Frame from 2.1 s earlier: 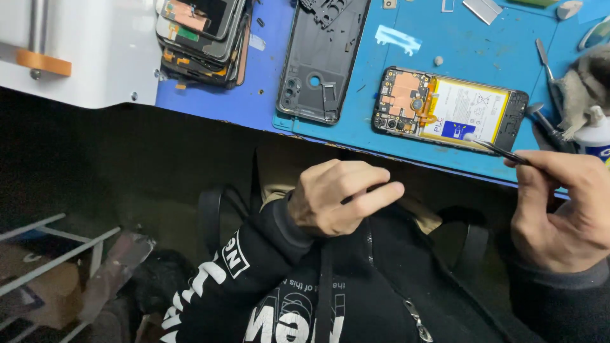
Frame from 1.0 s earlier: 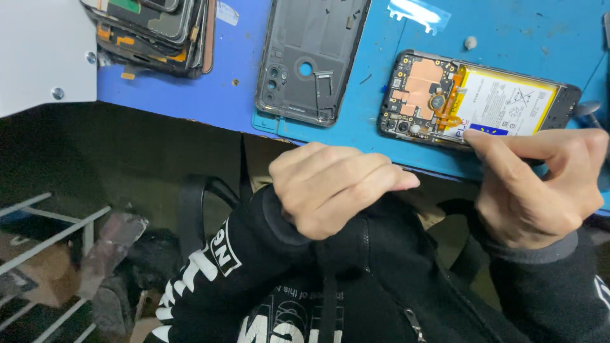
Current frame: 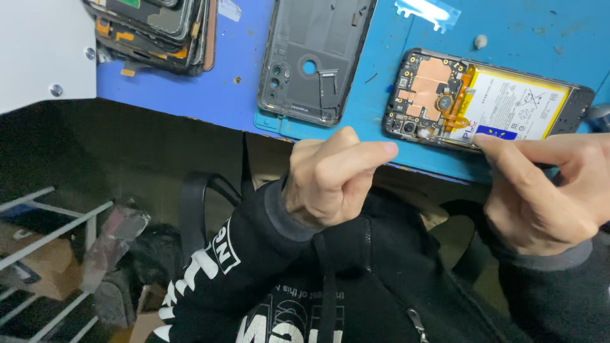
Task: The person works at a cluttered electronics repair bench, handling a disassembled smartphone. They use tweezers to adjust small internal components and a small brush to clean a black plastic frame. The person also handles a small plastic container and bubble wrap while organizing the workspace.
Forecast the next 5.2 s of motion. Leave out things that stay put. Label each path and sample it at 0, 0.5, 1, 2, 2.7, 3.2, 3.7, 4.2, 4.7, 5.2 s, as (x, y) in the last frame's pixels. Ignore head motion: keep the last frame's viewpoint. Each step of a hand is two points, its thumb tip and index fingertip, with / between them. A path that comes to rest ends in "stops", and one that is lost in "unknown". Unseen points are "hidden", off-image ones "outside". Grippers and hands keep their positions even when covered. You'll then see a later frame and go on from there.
black metal tweezers: (472, 148) (469, 141) (462, 140) (456, 140) (452, 140) (457, 139) (452, 141) (453, 141) (454, 141) (500, 149)
small cotton wad: (423, 133) (417, 127) (411, 126) (404, 126) (398, 126) (403, 123) (400, 128) (399, 127) (403, 125) (446, 131)
left hand: (379, 146)/(389, 140) (369, 148)/(385, 140) (378, 156)/(399, 148) (393, 153)/(407, 138) (391, 163)/(401, 148) (383, 167)/(419, 163) (396, 173)/(400, 167) (395, 183)/(391, 174) (388, 171)/(389, 162) (381, 174)/(387, 166)
right hand: (524, 155)/(493, 131) (515, 148)/(484, 132) (509, 153)/(477, 129) (500, 162)/(469, 134) (494, 160)/(464, 131) (498, 157)/(468, 133) (495, 155)/(467, 133) (498, 157)/(466, 132) (498, 158)/(467, 136) (524, 154)/(510, 140)

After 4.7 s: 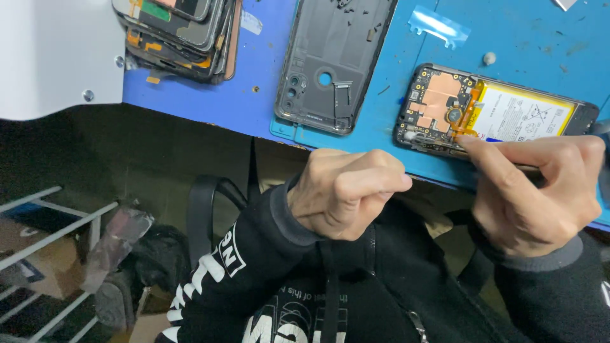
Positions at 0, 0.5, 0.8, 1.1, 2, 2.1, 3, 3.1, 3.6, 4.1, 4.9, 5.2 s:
black metal tweezers: (459, 152) (504, 160) (531, 161) (598, 131) (574, 41) (578, 42) stops
small cotton wad: (409, 135) (450, 142) (475, 138) (541, 104) (506, 12) (514, 10) (520, 3) stops
left hand: (395, 179)/(397, 171) (388, 182)/(395, 174) (391, 195)/(427, 197) (393, 220)/(461, 203) (406, 224)/(426, 219) (416, 235)/(416, 228) (387, 214)/(408, 216) (384, 216)/(399, 220) (369, 209)/(338, 213) (352, 206)/(368, 204) (379, 217)/(389, 214) (376, 198)/(377, 193)
right hand: (502, 169)/(471, 147) (527, 166)/(513, 152) (549, 175)/(540, 159) outside (592, 56)/(590, 30) (597, 65)/(598, 41) outside (528, 114)/(564, 56) outside outside (587, 12)/outside (606, 136)/outside

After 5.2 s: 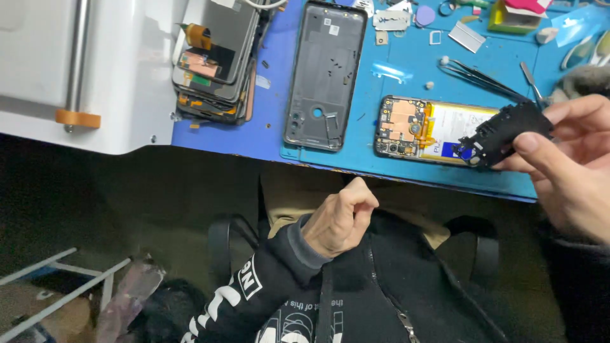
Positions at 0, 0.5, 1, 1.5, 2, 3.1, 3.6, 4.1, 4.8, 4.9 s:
black plastic motherboard cover: (507, 135) (461, 160) (464, 161) (465, 169) (451, 198) (435, 188) (441, 190) (472, 186) (564, 229) (574, 232)
green and white toothbrush: hidden hidden hidden hidden hidden hidden hidden (572, 168) (557, 219) (566, 223)
left hand: (372, 205)/(370, 197) (390, 226)/(389, 215) (368, 214)/(385, 204) (386, 230)/(352, 223) (444, 263)/(425, 144) (429, 237)/(411, 149) (433, 241)/(419, 149) (457, 230)/(445, 143) (516, 263)/(525, 180) (521, 266)/(534, 182)
right hand: (523, 135)/(546, 112) (475, 183)/(477, 178) (466, 188)/(472, 186) (469, 198)/(465, 195) (449, 249)/(456, 225) outside unknown

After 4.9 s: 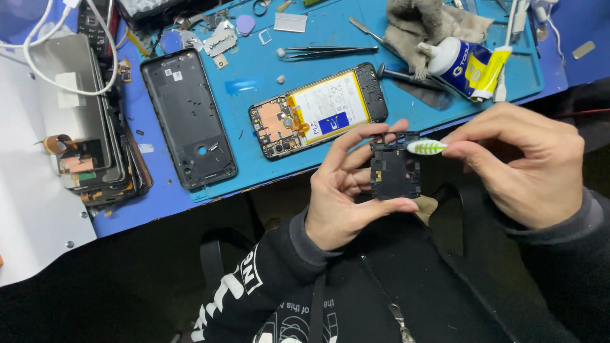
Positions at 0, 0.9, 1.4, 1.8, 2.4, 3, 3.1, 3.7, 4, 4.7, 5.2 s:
black plastic motherboard cover: (395, 167) (404, 164) (376, 164) (375, 165) (351, 169) (325, 175) (333, 174) (348, 168) (344, 157) (346, 151) (352, 153)
green and white toothbrush: (438, 148) (438, 146) (379, 141) (375, 138) (349, 143) (340, 137) (330, 146) (343, 143) (358, 144) (356, 160) (383, 154)
left hand: (407, 208)/(384, 130) (420, 202)/(392, 128) (395, 199)/(361, 129) (393, 200)/(358, 126) (375, 206)/(340, 135) (351, 207)/(310, 141) (354, 207)/(314, 141) (369, 205)/(333, 134) (368, 194)/(330, 122) (370, 184)/(332, 118) (384, 190)/(346, 121)
right hand: (455, 142)/(454, 137) (455, 146)/(449, 133) (406, 139)/(393, 125) (397, 135)/(381, 122) (385, 137)/(362, 127) (373, 128)/(341, 125) (362, 134)/(330, 130) (380, 134)/(354, 125) (392, 137)/(364, 127) (397, 157)/(364, 142) (417, 159)/(388, 146)

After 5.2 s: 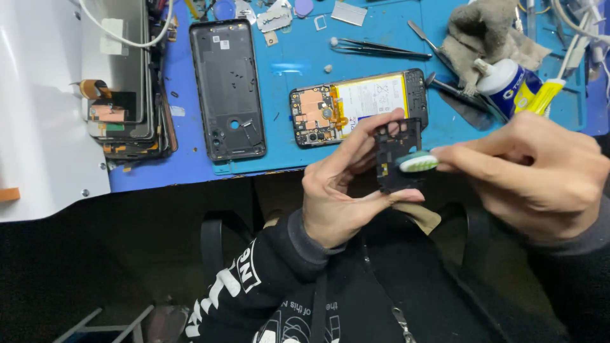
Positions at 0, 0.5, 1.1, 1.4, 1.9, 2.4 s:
black plastic motherboard cover: (398, 155) (394, 158) (384, 157) (380, 159) (377, 167) (373, 162)
green and white toothbrush: (429, 162) (430, 174) (440, 165) (422, 188) (431, 155) (419, 166)
left hand: (424, 199)/(400, 122) (418, 200)/(391, 121) (403, 200)/(373, 118) (392, 201)/(364, 116) (385, 214)/(367, 122) (380, 206)/(358, 110)
right hand: (463, 173)/(439, 155) (468, 185)/(437, 166) (481, 171)/(445, 157) (474, 176)/(441, 161) (463, 159)/(435, 152) (443, 170)/(424, 157)

